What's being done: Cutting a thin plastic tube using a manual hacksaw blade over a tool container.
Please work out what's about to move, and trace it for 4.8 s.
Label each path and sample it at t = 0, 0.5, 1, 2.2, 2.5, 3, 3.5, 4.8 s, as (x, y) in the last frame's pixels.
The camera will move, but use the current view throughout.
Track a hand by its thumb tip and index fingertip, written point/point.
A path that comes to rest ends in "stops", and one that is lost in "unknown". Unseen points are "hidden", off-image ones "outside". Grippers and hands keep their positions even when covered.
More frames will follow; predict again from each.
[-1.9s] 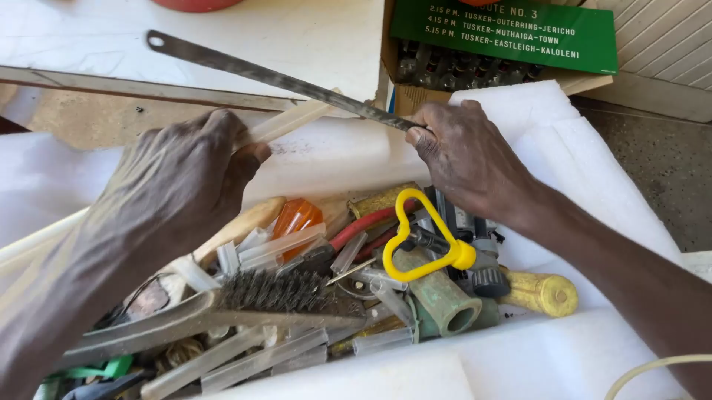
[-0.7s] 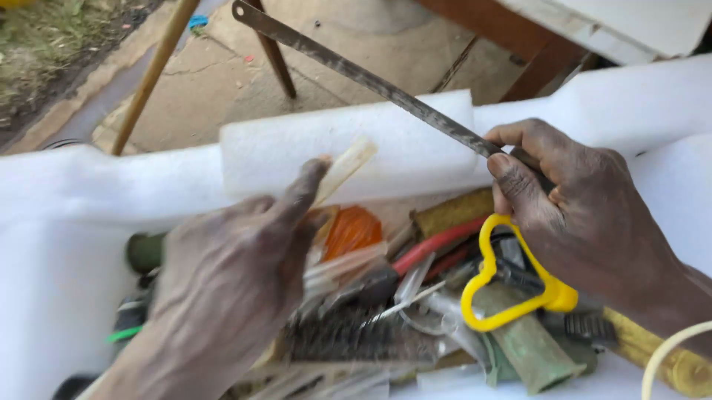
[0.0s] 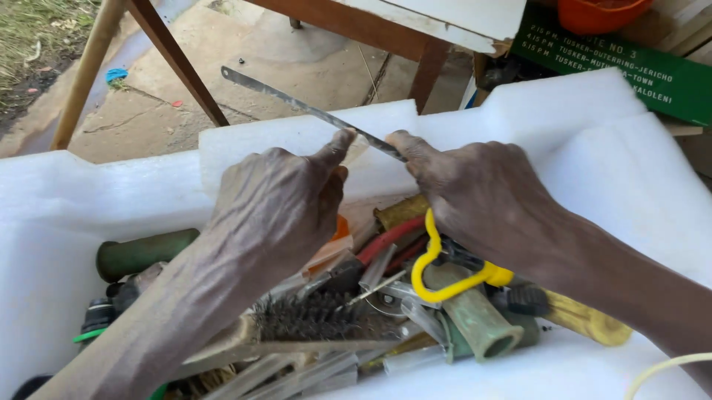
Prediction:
hacksaw blade: (328, 117) (346, 141) (333, 143) (362, 123) (346, 132) (311, 130) (337, 148) (300, 124)
long translucent plastic tube: (350, 153) (115, 353) (160, 311) (342, 148) (213, 267) (207, 279) (350, 141) (328, 127)
left hand: (337, 168)/(344, 125) (327, 167)/(326, 145) (333, 165)/(316, 157) (343, 167)/(322, 142) (342, 161)/(336, 145) (333, 159)/(330, 159) (335, 159)/(328, 161) (307, 154)/(299, 160)
right hand: (454, 166)/(393, 129) (455, 201)/(406, 147) (455, 201)/(394, 148) (456, 198)/(408, 137) (434, 201)/(422, 197) (424, 199)/(359, 143) (440, 243)/(388, 159) (399, 184)/(341, 133)

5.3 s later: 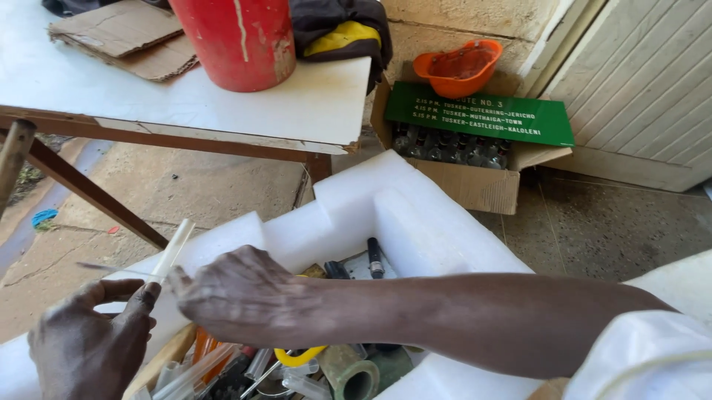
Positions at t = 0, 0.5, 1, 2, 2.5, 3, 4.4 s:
hacksaw blade: (131, 272) (139, 269) (132, 285) (146, 270) (135, 277) (139, 282) (129, 286)
long translucent plastic tube: (169, 256) (146, 262) (156, 276) (106, 361) (101, 391) (129, 372) (120, 381)
left hand: (148, 279)/(149, 289) (131, 292)/(126, 283) (147, 298)/(143, 290) (157, 289)/(148, 289) (162, 297)/(155, 291) (157, 312)/(151, 293) (146, 314)/(137, 298)
right hand: (196, 289)/(190, 277) (236, 284)/(188, 261) (213, 296)/(172, 271) (216, 291)/(175, 266) (234, 291)/(163, 268) (235, 293)/(163, 273) (219, 295)/(145, 287)

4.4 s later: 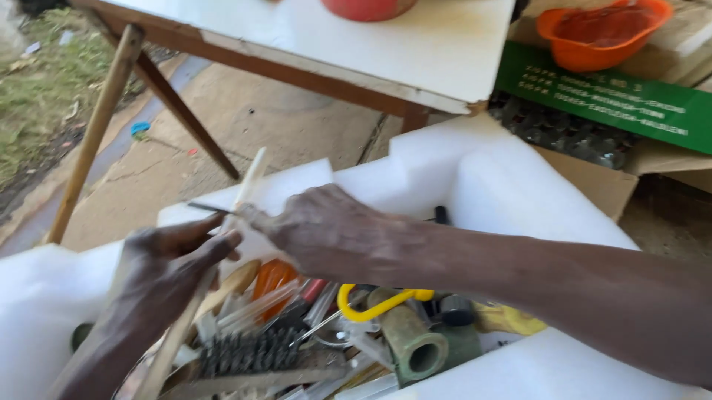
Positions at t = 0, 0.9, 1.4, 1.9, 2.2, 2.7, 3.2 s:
hacksaw blade: (217, 209) (243, 202) (242, 206) (238, 211) (246, 209) (286, 235) (245, 214)
long translucent plastic tube: (198, 298) (171, 329) (171, 328) (174, 330) (176, 327) (177, 326) (168, 336)
left hand: (228, 239)/(219, 221) (244, 235)/(249, 222) (237, 228)/(241, 257) (239, 235)/(242, 229) (244, 233)/(241, 223) (237, 247)/(231, 223) (239, 243)/(229, 226)
right hand: (299, 238)/(230, 213) (332, 228)/(265, 194) (320, 232)/(265, 199) (320, 232)/(261, 203) (321, 231)/(271, 202) (297, 243)/(262, 216) (318, 228)/(270, 203)

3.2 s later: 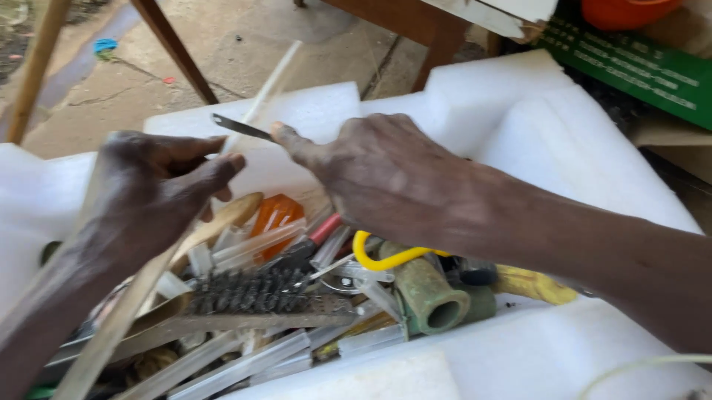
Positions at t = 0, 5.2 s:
hacksaw blade: (250, 131) (339, 152)
long translucent plastic tube: (156, 267) (162, 289)
left hand: (240, 169)/(226, 149) (231, 219)/(216, 197)
right hand: (338, 156)/(280, 123) (340, 265)/(321, 239)

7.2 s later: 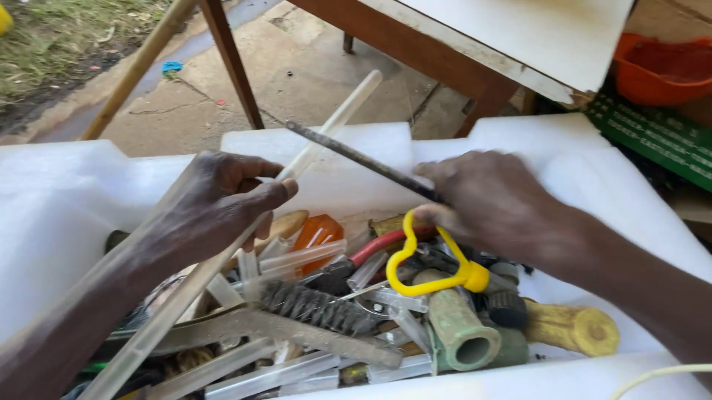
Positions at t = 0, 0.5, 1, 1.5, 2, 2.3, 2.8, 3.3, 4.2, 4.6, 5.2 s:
hacksaw blade: (384, 170) (356, 156) (283, 141) (269, 150) (281, 144) (297, 118) (291, 135) (284, 140) (295, 123) (404, 85) (422, 102)
long translucent plastic tube: (222, 258) (225, 272) (217, 292) (207, 284) (219, 287) (259, 257) (251, 264) (277, 229) (272, 239) (395, 165) (365, 216)
left hand: (294, 188)/(289, 218) (295, 205)/(301, 158) (296, 195)/(297, 221) (300, 179)/(287, 219) (296, 207)/(306, 166) (323, 185)/(339, 193) (327, 182)/(325, 188) (309, 191)/(311, 182) (323, 190)/(322, 174) (402, 177)/(399, 154) (447, 174)/(451, 168)
right hand: (417, 215)/(423, 187) (399, 193)/(383, 184) (342, 173)/(337, 167) (377, 202)/(314, 154) (383, 200)/(326, 151) (389, 178)/(337, 128) (371, 204)/(315, 147) (363, 206)/(314, 158) (398, 213)/(344, 140) (486, 220)/(440, 131) (473, 183)/(452, 127)

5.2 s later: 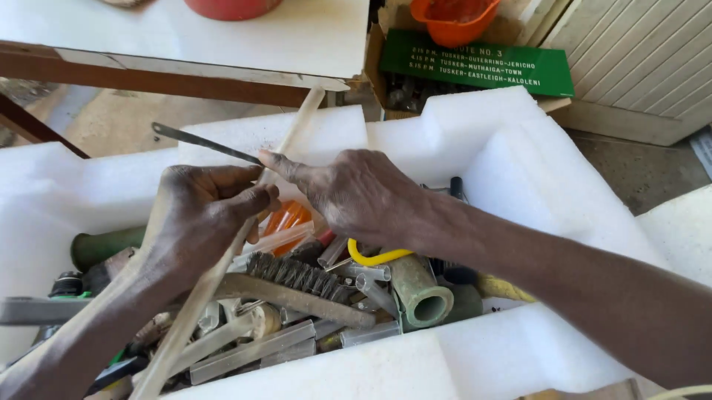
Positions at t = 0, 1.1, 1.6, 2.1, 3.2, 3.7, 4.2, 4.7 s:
hacksaw blade: (217, 147) (191, 152) (203, 150) (191, 162) hidden hidden (136, 264) (153, 291)
long translucent plastic tube: (226, 261) (211, 250) (228, 228) (216, 194) hidden hidden (163, 311) (179, 313)
left hand: (280, 191)/(285, 183) (208, 214)/(201, 217) unknown
right hand: (306, 188)/(265, 152) (311, 216)/(238, 162) (313, 211)/(258, 152) (301, 204)/(227, 154) unknown

